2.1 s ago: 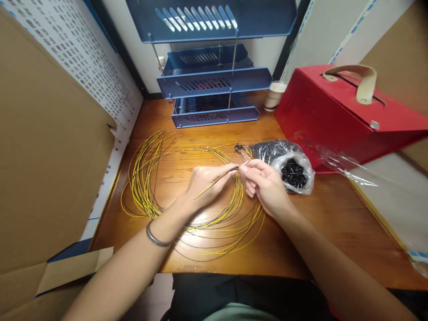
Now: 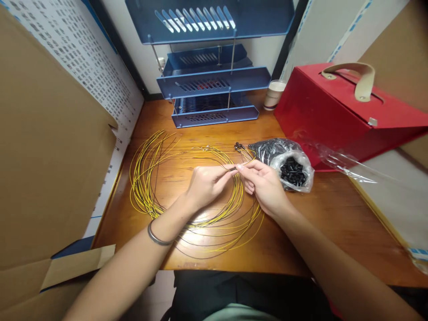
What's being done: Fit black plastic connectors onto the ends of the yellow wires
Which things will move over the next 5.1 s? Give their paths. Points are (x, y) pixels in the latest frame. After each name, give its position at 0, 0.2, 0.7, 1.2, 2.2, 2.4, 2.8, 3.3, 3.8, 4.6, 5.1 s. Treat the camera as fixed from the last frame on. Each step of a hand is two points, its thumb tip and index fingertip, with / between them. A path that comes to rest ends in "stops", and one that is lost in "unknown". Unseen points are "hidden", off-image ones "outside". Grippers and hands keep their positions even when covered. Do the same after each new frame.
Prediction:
left hand: (234, 173)/(239, 168) (234, 173)/(238, 169) (235, 172)/(237, 168) (233, 172)/(237, 169) (238, 172)/(234, 182) (239, 176)/(238, 170) (235, 174)/(238, 171) (234, 174)/(238, 171) (235, 175)/(237, 171) (236, 176)/(236, 174) (233, 174)/(234, 173)
right hand: (236, 166)/(242, 173) (240, 164)/(246, 170) (239, 165)/(243, 168) (237, 166)/(241, 171) (244, 161)/(251, 169) (241, 163)/(248, 171) (239, 165)/(245, 173) (238, 167)/(243, 173) stops

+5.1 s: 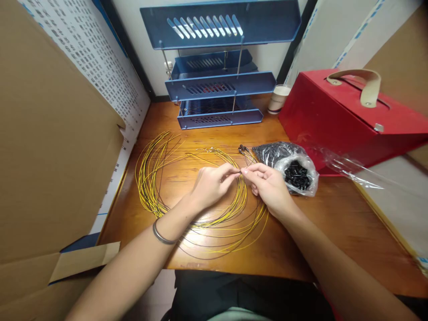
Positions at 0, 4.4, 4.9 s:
small black plastic connector: (239, 172) (233, 160) (232, 164)
single yellow wire: (241, 171) (234, 160) (233, 164)
left hand: (237, 175)/(238, 174) (231, 163)/(230, 163) (230, 167)/(228, 166)

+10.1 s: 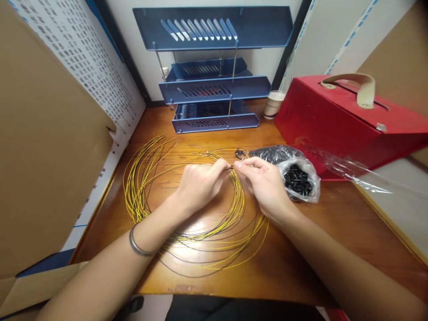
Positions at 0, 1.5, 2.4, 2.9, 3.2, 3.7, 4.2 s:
right hand: (233, 161)/(242, 169) (235, 159)/(240, 165) (245, 152)/(247, 157) (235, 159)/(240, 166) (229, 165)/(235, 170) (232, 164)/(233, 166) (234, 162)/(236, 165)

